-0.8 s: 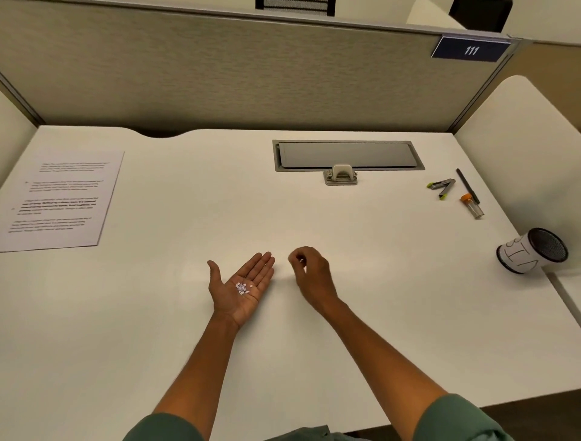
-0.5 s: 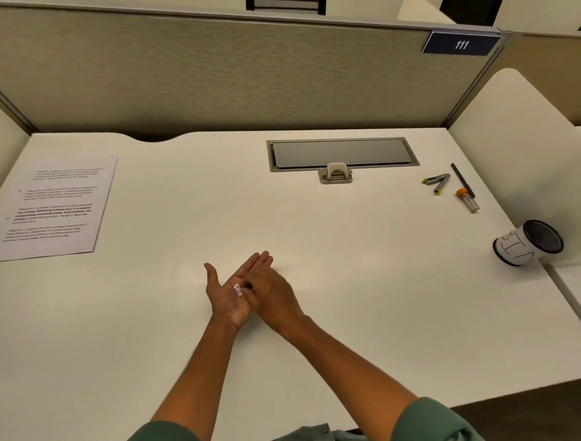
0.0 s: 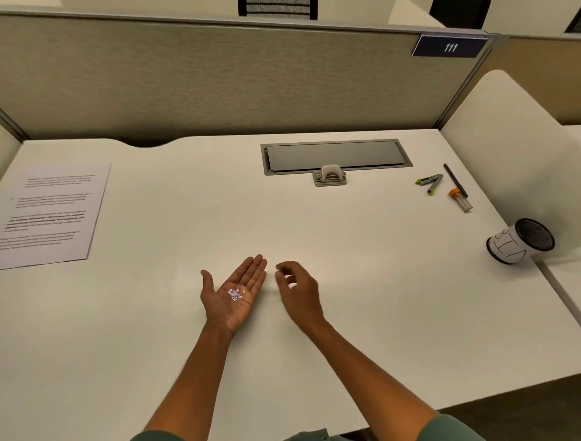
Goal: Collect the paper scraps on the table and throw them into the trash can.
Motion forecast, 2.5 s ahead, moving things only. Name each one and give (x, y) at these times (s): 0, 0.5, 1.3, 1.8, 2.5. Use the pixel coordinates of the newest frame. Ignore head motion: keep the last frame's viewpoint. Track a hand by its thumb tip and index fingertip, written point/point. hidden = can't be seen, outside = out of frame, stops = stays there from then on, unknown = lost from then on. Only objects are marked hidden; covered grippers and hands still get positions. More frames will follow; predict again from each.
small white paper scraps: (235, 295) (301, 276) (437, 273) (570, 259) (560, 226)
left hand: (209, 263)/(258, 262) (288, 238)/(328, 244) (399, 200)/(424, 207) (442, 216)/(459, 228) (464, 209)/(475, 227)
right hand: (280, 273)/(276, 268) (325, 259)/(300, 250) (449, 253)/(427, 233) outside/(566, 217) (576, 207)/(552, 189)

